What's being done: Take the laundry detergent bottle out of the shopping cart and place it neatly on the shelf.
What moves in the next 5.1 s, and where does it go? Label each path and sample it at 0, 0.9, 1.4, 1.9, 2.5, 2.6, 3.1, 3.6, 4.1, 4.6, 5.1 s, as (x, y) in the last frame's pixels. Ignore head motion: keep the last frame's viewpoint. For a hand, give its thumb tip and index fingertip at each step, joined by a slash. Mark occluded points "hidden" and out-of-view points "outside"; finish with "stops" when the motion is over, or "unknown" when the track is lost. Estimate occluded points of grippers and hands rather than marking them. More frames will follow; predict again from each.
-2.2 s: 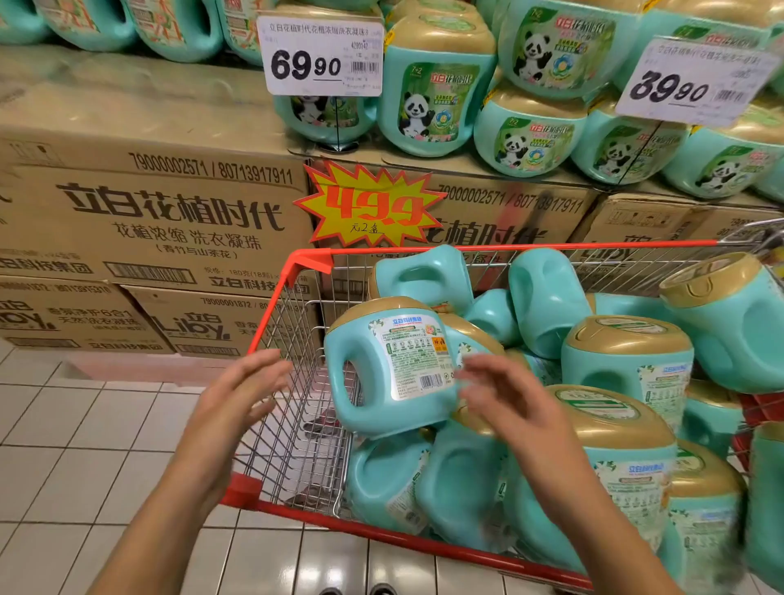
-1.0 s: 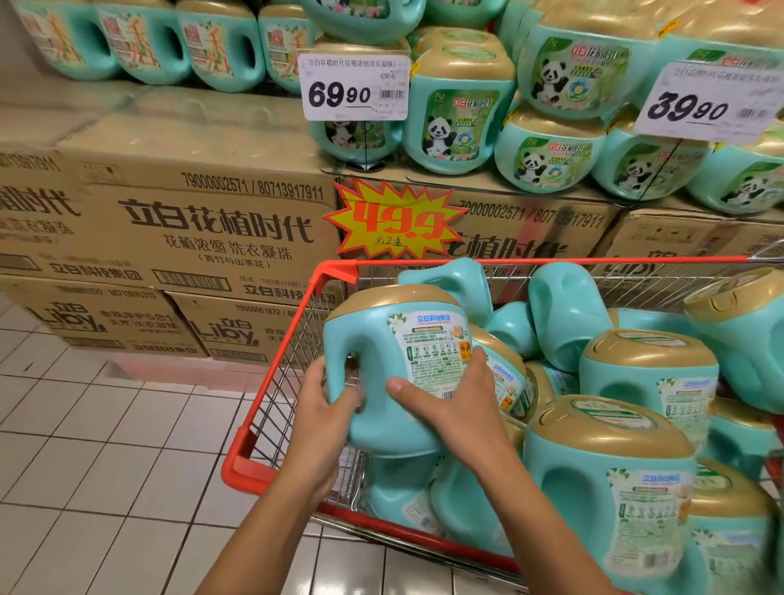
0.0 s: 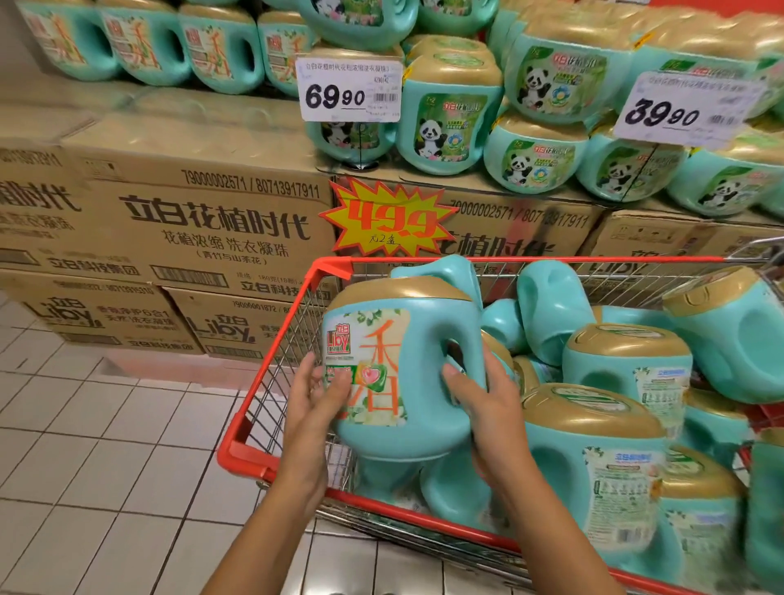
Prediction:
teal detergent bottle with gold lid: (402, 368) (64, 246) (135, 88) (205, 73) (255, 58) (261, 57) (273, 54) (273, 56) (273, 56) hidden hidden
left hand: (355, 378)/(330, 350) (27, 247)/(65, 229) (116, 105)/(120, 76) (193, 98)/(187, 52) (249, 84)/(229, 46) (257, 84)/(235, 55) (262, 71)/(247, 58) (242, 81)/(244, 71) (186, 154)/(185, 145) (243, 324)/(244, 320) (402, 417)/(410, 413)
right hand: (439, 369)/(446, 331) (82, 255)/(145, 240) (154, 107)/(194, 82) (210, 93)/(249, 66) (266, 86)/(311, 74) (270, 87)/(312, 79) (284, 87)/(321, 85) (275, 90)/(288, 82) (238, 205)/(232, 192) (270, 421)/(271, 406) (508, 561)/(511, 544)

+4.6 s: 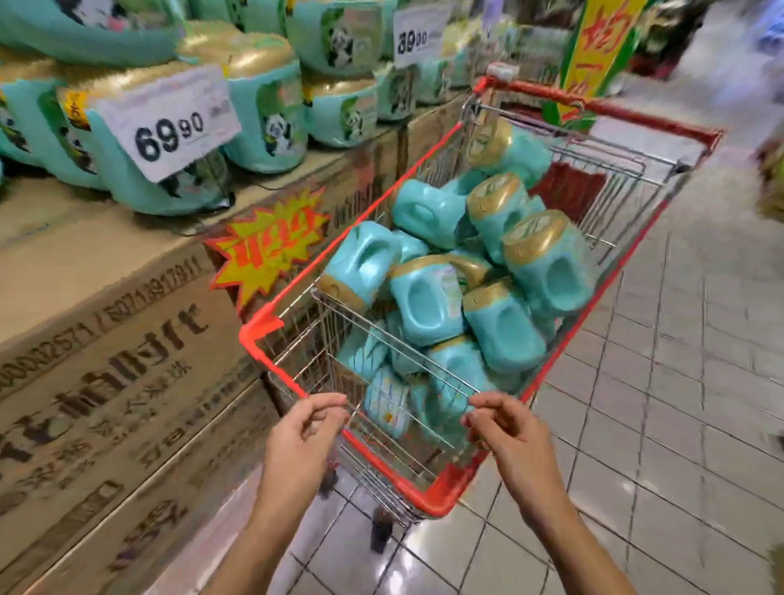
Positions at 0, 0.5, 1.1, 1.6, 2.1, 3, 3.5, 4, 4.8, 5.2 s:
teal detergent bottle with gold lid: (548, 261) (548, 261) (522, 282) (530, 277) (529, 258) (548, 233) (507, 267) (417, 433) outside outside
left hand: (339, 412)/(349, 402) (504, 321)/(509, 312) (545, 280)/(502, 257) (556, 260)/(509, 245) (566, 224)/(514, 213) (560, 205)/(524, 207) (510, 240)/(463, 253) (403, 457)/(348, 461) outside outside
right hand: (470, 417)/(465, 406) (622, 303)/(622, 292) (571, 246)/(564, 236) (575, 253)/(554, 226) (565, 231)/(547, 214) (611, 204)/(570, 192) (540, 210)/(517, 225) (422, 345)/(417, 368) outside/(8, 472) outside

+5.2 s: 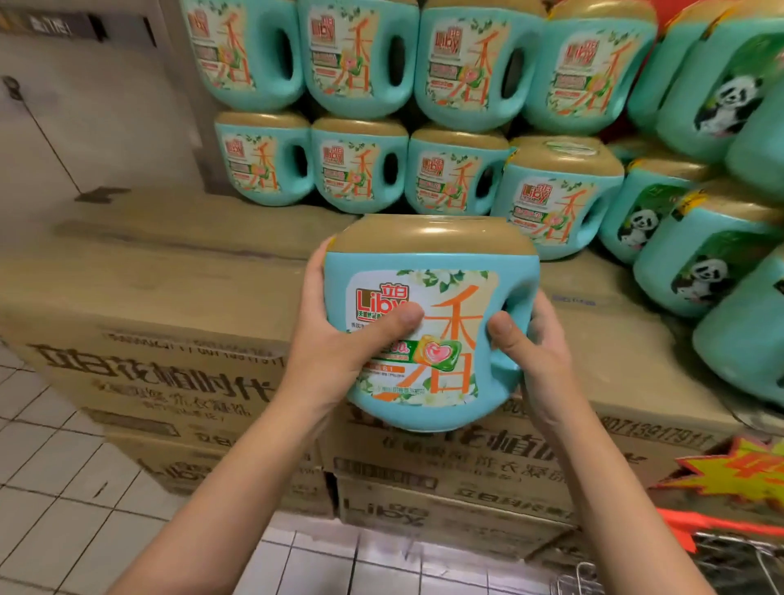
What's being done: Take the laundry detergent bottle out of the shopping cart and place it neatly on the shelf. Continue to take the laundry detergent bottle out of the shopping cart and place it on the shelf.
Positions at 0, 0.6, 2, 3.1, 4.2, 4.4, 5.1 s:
teal detergent bottle with gold lid: (431, 321) (413, 215) (442, 192) stops
left hand: (413, 323)/(357, 247) (403, 230)/(370, 167) (410, 227)/(407, 219) outside outside outside outside
right hand: (484, 320)/(481, 280) (443, 234)/(479, 207) (507, 274)/(506, 268) unknown

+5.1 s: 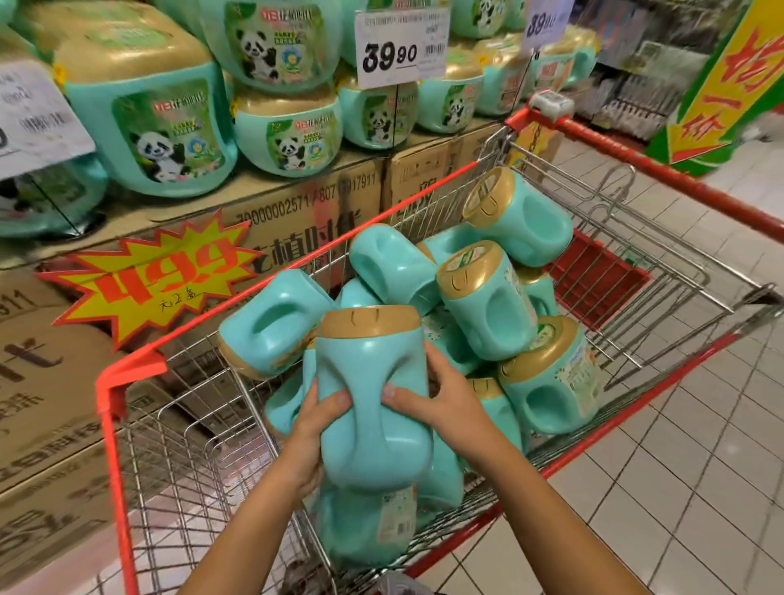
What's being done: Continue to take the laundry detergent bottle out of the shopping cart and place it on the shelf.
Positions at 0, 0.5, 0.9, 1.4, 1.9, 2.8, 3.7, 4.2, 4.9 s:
teal detergent bottle with gold lid: (372, 396) (349, 364) (24, 564) hidden hidden outside outside outside outside
left hand: (359, 399)/(350, 359) (272, 361)/(257, 329) outside unknown
right hand: (385, 383)/(392, 338) (395, 391)/(370, 348) (109, 478)/(127, 448) outside unknown

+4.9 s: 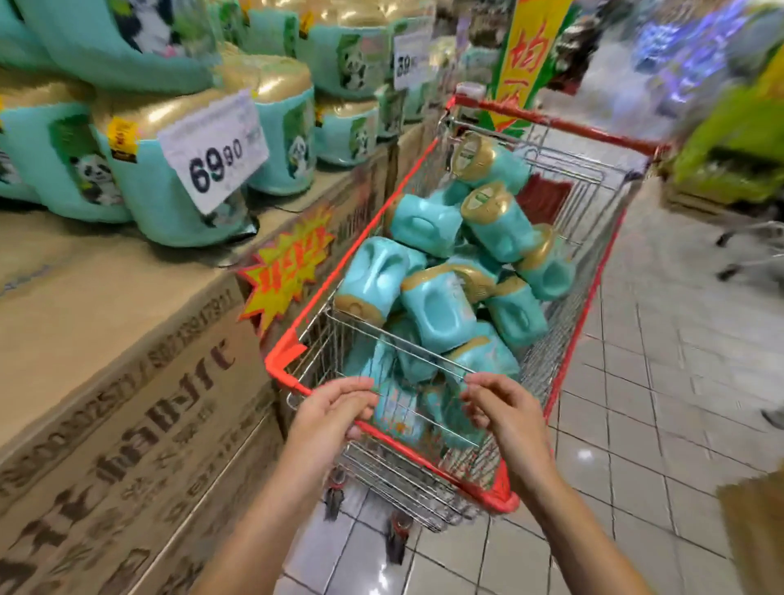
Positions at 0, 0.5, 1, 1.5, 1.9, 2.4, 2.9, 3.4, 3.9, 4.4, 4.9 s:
teal detergent bottle with gold lid: (439, 307) (439, 307) (438, 305) (462, 298) (458, 301) (378, 328) (37, 537) hidden hidden hidden hidden
left hand: (367, 400)/(376, 388) (392, 314)/(397, 307) (378, 309)/(385, 301) (398, 301)/(397, 302) (428, 273)/(425, 279) (353, 318)/(338, 311) outside unknown
right hand: (465, 392)/(463, 386) (427, 323)/(439, 309) (424, 302)/(436, 311) (490, 278)/(501, 289) (507, 274)/(502, 297) (424, 282)/(423, 311) (74, 430)/(109, 459) unknown

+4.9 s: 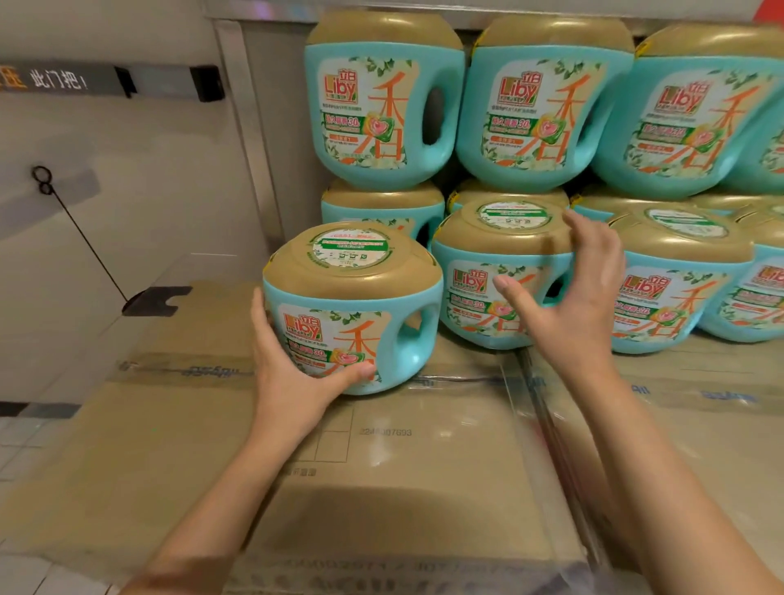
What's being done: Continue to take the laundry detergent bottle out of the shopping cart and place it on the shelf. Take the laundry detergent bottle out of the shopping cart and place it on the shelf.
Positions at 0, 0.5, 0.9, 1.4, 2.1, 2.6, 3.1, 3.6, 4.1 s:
teal detergent bottle with gold lid: (503, 270) (500, 276) (501, 276) (508, 275) (519, 275) (519, 275) (519, 275) hidden hidden
teal detergent bottle with gold lid: (353, 307) (352, 281) (365, 272) (370, 274) (364, 274) (371, 277) (371, 277) hidden hidden
left hand: (377, 375)/(275, 278) (371, 335)/(277, 258) (388, 321)/(296, 263) (376, 323)/(295, 267) (360, 324)/(294, 271) (350, 324)/(313, 294) (600, 542)/(627, 545) outside outside
right hand: (490, 273)/(549, 219) (492, 289)/(519, 219) (497, 289)/(522, 219) (515, 283)/(549, 215) (638, 297)/(752, 249) (681, 317)/(744, 284) outside unknown

